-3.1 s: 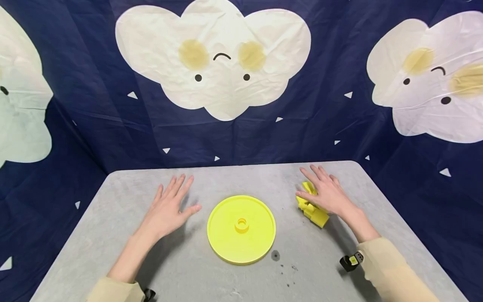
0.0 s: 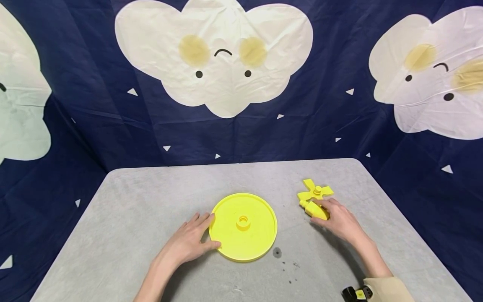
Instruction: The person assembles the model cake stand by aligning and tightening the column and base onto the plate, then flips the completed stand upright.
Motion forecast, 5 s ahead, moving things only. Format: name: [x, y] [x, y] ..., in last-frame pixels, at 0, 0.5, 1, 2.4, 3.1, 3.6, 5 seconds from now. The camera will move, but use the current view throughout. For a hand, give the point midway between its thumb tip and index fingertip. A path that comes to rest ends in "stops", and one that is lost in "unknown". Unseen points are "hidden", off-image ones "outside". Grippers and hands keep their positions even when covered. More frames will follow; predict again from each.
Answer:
yellow cylindrical column: [315, 210] [315, 210] [316, 203] [280, 192] [259, 202] [254, 206] [244, 210]
right hand: [307, 211] [308, 212] [310, 204] [275, 192] [254, 199] [247, 204] [237, 207]

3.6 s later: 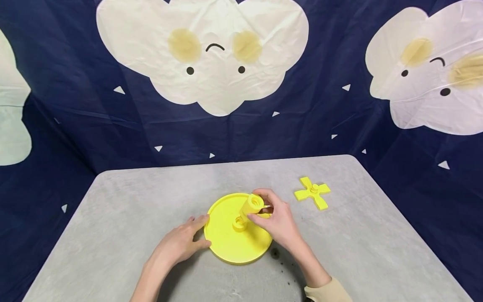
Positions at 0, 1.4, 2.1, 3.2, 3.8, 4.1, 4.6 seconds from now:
yellow cylindrical column: [250, 209] [241, 214] stops
right hand: [243, 206] [232, 208] stops

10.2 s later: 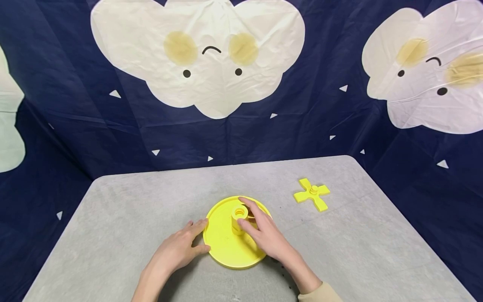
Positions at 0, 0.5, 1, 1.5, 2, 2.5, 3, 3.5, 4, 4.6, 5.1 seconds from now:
right hand: [231, 210] [230, 212] [230, 212] [230, 211] [230, 211] [231, 212] [235, 209] [254, 200] [272, 195] [304, 185] [312, 186]

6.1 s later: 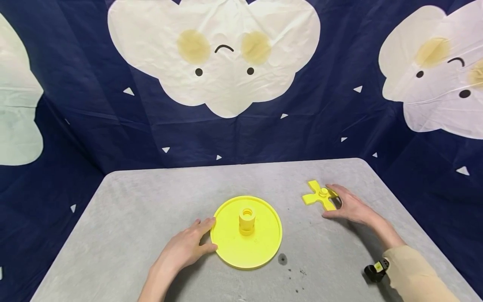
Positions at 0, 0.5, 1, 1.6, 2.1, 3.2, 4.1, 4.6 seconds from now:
yellow cross-shaped base: [322, 195] [321, 195] [321, 191] [323, 185] [319, 185] [286, 189] [258, 202] [247, 207]
right hand: [319, 201] [319, 201] [320, 187] [322, 178] [314, 173] [272, 182] [241, 202] [231, 213]

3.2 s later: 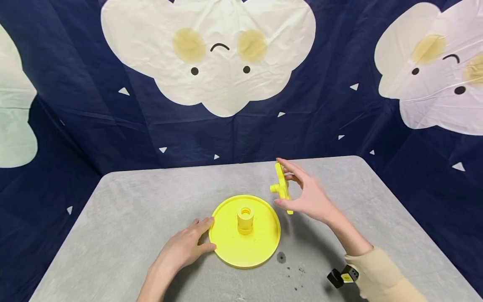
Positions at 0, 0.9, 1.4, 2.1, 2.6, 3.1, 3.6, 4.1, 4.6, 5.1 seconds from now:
yellow cross-shaped base: [283, 188] [254, 201] [244, 207] [245, 207] [242, 207] [244, 208] stops
right hand: [270, 180] [238, 201] [229, 213] [225, 221] [217, 226] [230, 202] [249, 201] [257, 212] [257, 218] [257, 212]

